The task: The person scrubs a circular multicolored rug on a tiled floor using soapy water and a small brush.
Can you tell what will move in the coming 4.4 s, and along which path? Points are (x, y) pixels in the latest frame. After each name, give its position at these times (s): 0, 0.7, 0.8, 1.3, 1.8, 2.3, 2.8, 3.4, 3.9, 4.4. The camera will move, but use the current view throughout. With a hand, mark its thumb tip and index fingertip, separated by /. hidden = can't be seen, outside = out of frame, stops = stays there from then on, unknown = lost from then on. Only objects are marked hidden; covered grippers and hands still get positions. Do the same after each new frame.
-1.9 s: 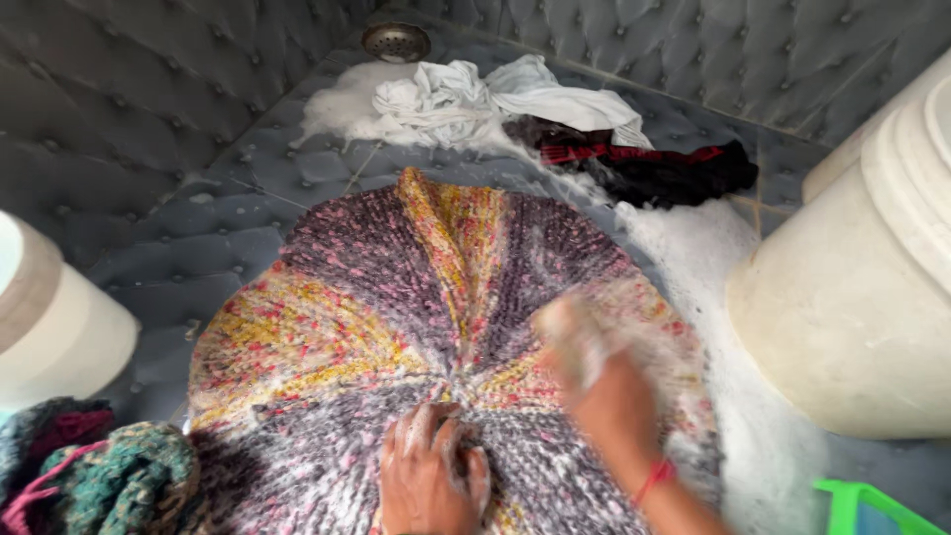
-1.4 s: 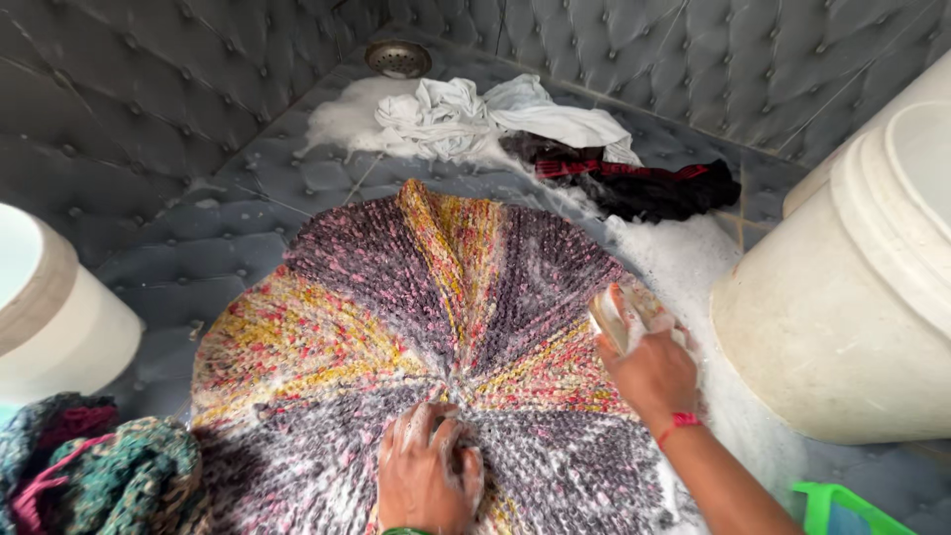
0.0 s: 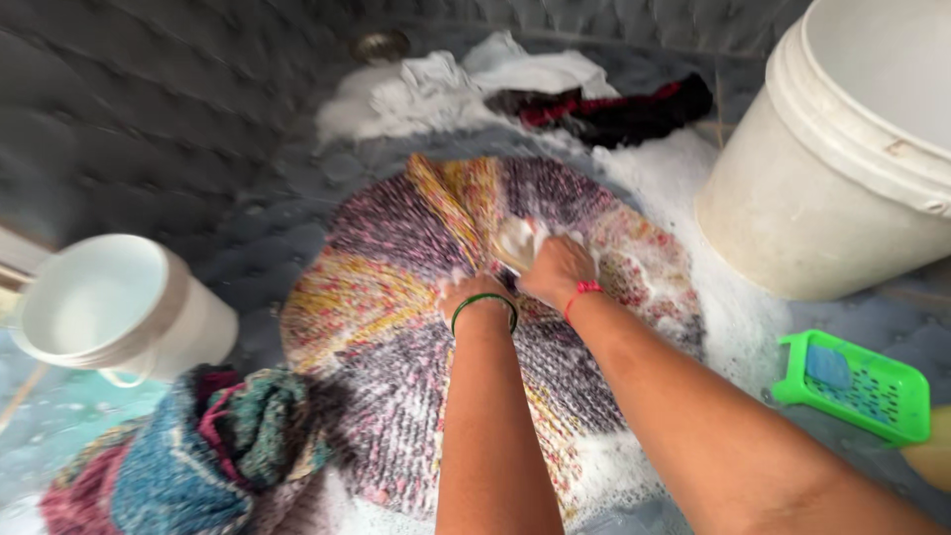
small beige scrub brush: (519, 244) (507, 226) (506, 229) (489, 267) (528, 222) (567, 192) (573, 216) (564, 204) (533, 229) (511, 262)
left hand: (498, 294)/(480, 267) (500, 279)/(469, 239) (499, 281)/(469, 242) (495, 316)/(476, 283) stops
right hand: (527, 280)/(537, 248) (489, 250)/(509, 193) (490, 254)/(511, 197) (483, 293)/(479, 253) (514, 239)/(520, 232) (548, 208)/(572, 197) (562, 241)/(573, 203) (559, 231)/(567, 197) (543, 261)/(526, 218) (517, 292)/(521, 250)

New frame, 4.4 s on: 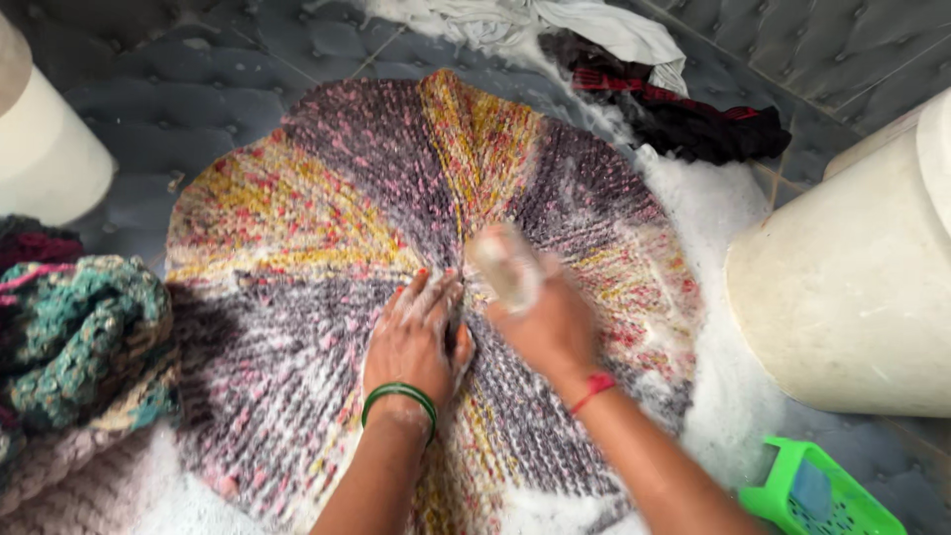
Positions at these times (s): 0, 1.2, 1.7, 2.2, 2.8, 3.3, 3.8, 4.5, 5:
small beige scrub brush: (505, 267) (622, 327) (547, 279) (619, 244) (589, 256) (653, 271) (643, 261) (606, 253) (592, 286)
round multicolored knitted rug: (446, 282) (452, 292) (458, 311) (455, 304) (455, 304) (455, 304) (455, 304) (452, 305) (447, 265)
left hand: (460, 328)/(451, 286) (446, 310)/(477, 274) (469, 338)/(458, 309) (466, 334)/(455, 300) (465, 333)/(458, 310) (462, 330)/(452, 294) (469, 329)/(462, 301) (438, 341)/(381, 271) (416, 270)/(415, 205)
right hand: (500, 308)/(523, 257) (585, 356)/(655, 339) (518, 312)/(561, 278) (591, 261)/(631, 258) (558, 276)/(585, 250) (624, 286)/(663, 273) (617, 279)/(664, 262) (586, 285)/(633, 237) (564, 323)/(606, 319)

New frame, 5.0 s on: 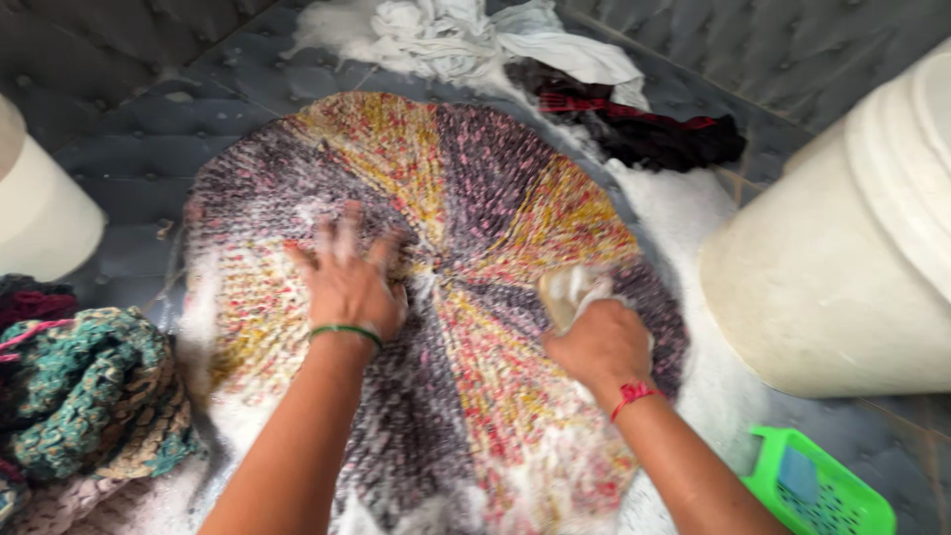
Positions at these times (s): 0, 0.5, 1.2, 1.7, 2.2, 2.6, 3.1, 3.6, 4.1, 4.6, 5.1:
small beige scrub brush: (572, 297) (593, 318) (620, 270) (621, 283) (578, 298) (485, 318) (520, 322) (619, 318) (643, 322) (613, 304) (618, 310)
round multicolored knitted rug: (431, 285) (427, 323) stops
left hand: (400, 292)/(396, 229) (455, 378)/(447, 313) (445, 364)/(434, 310) (446, 363)/(434, 312) (452, 372)/(432, 318) (449, 363)/(432, 315) (450, 367)/(429, 313) (446, 358)/(430, 311) (444, 359)/(431, 312) (448, 360)/(433, 314) (441, 370)/(428, 319)
right hand: (547, 334)/(588, 329) (563, 332)/(603, 294) (594, 285)/(652, 274) (589, 298)/(622, 276) (547, 315)/(587, 312) (475, 350)/(523, 328) (483, 356)/(511, 312) (582, 331)/(625, 350) (612, 336)/(671, 341) (583, 319)/(616, 298) (592, 340)/(653, 324)

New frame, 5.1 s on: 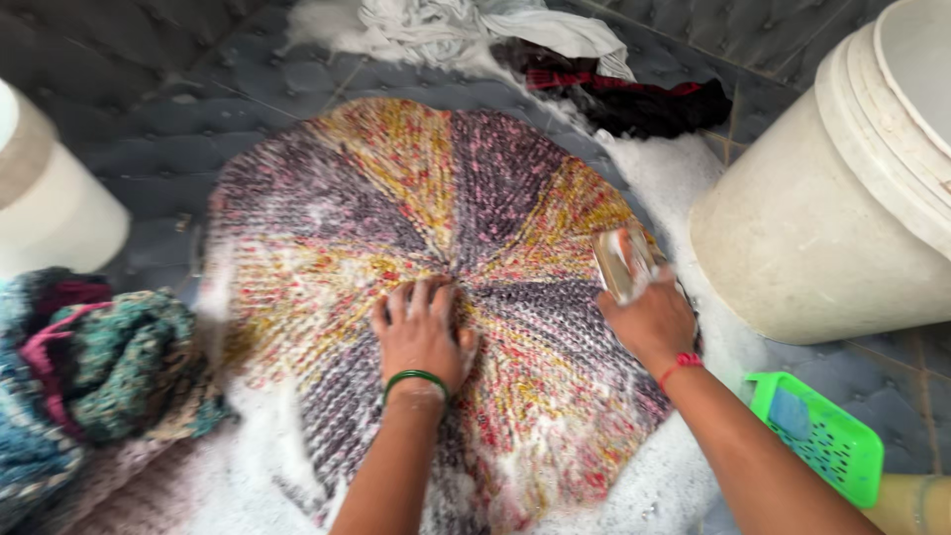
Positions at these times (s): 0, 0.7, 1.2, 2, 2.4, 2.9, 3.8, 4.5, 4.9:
small beige scrub brush: (626, 265) (471, 294) (605, 242) (474, 279) (616, 231) (592, 220) (600, 198) (590, 313) (519, 277)
round multicolored knitted rug: (446, 285) (446, 285) (446, 285) (446, 285) (446, 285) (446, 285) (466, 228) (445, 313) (450, 305)
left hand: (465, 331)/(449, 287) (455, 316)/(420, 289) (452, 317)/(432, 295) (455, 316)/(432, 292) (452, 313)/(431, 288) (462, 310)/(442, 285) (463, 231)/(482, 209) (472, 349)/(463, 329) (452, 325)/(416, 275)
right hand: (604, 295)/(660, 274) (482, 325)/(487, 266) (584, 266)/(614, 249) (472, 313)/(506, 274) (591, 249)/(622, 218) (564, 239)/(598, 218) (573, 221)/(606, 236) (554, 343)/(602, 344) (493, 311)/(528, 293)

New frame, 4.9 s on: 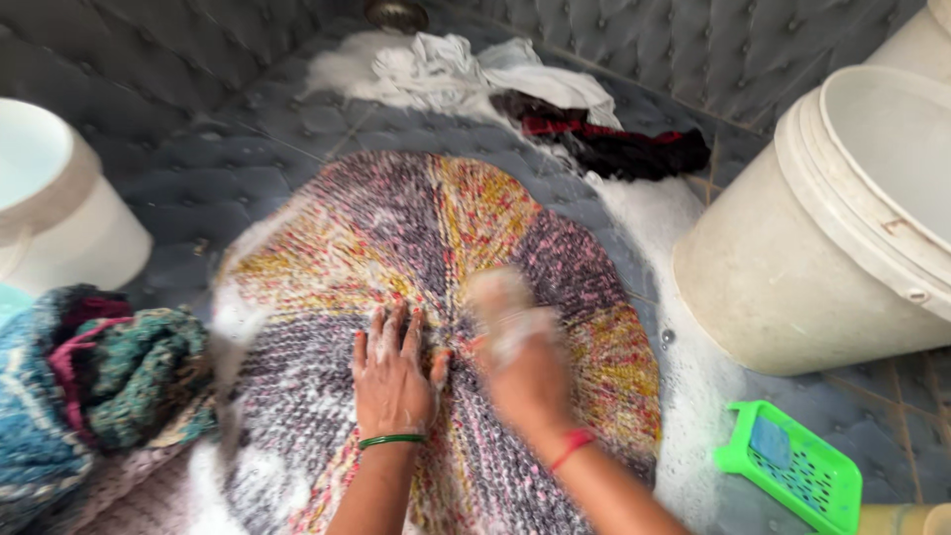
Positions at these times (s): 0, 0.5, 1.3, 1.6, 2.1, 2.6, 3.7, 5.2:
small beige scrub brush: (502, 311) (593, 286) (477, 326) (631, 305) (634, 321) (592, 321) (527, 273) (573, 366)
round multicolored knitted rug: (443, 334) (443, 334) (443, 334) (443, 334) (443, 334) (443, 334) (443, 334) (452, 377)
left hand: (440, 353)/(409, 306) (438, 346)/(432, 312) (442, 352)/(430, 317) (436, 349)/(428, 314) (438, 348)/(429, 311) (438, 346)/(429, 311) (444, 346)/(437, 311) (463, 395)/(460, 382)
right hand: (478, 341)/(510, 325) (569, 301)/(607, 291) (471, 368)/(478, 330) (603, 322)/(635, 299) (607, 339)/(633, 307) (563, 346)/(586, 328) (510, 298)/(532, 273) (566, 401)/(597, 388)

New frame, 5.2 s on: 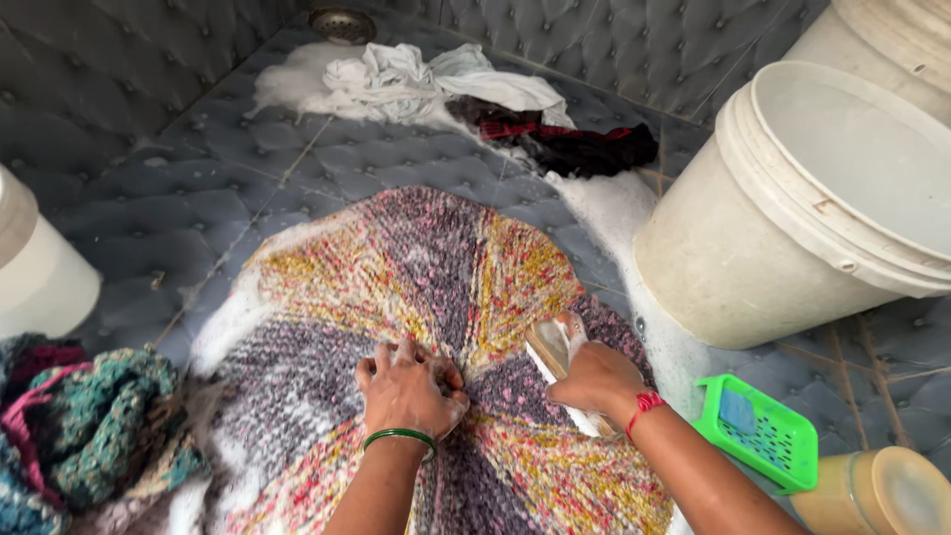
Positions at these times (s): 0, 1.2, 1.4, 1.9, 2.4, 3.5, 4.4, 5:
small beige scrub brush: (562, 363) (540, 282) (503, 305) (432, 281) (426, 292) (380, 281) (363, 229) (444, 242)
round multicolored knitted rug: (443, 383) (478, 376) (436, 337) stops
left hand: (460, 403)/(455, 390) (475, 393)/(461, 376) (459, 371)/(413, 314) (431, 308)/(412, 248) (425, 319)/(398, 249) (382, 312)/(338, 248) (362, 261)/(328, 210) (438, 264)/(420, 202)
right hand: (559, 397)/(585, 381) (566, 333)/(538, 242) (519, 356)/(497, 280) (435, 310)/(421, 274) (439, 319)/(408, 278) (389, 303)/(380, 243) (365, 258)/(361, 200) (441, 270)/(451, 215)

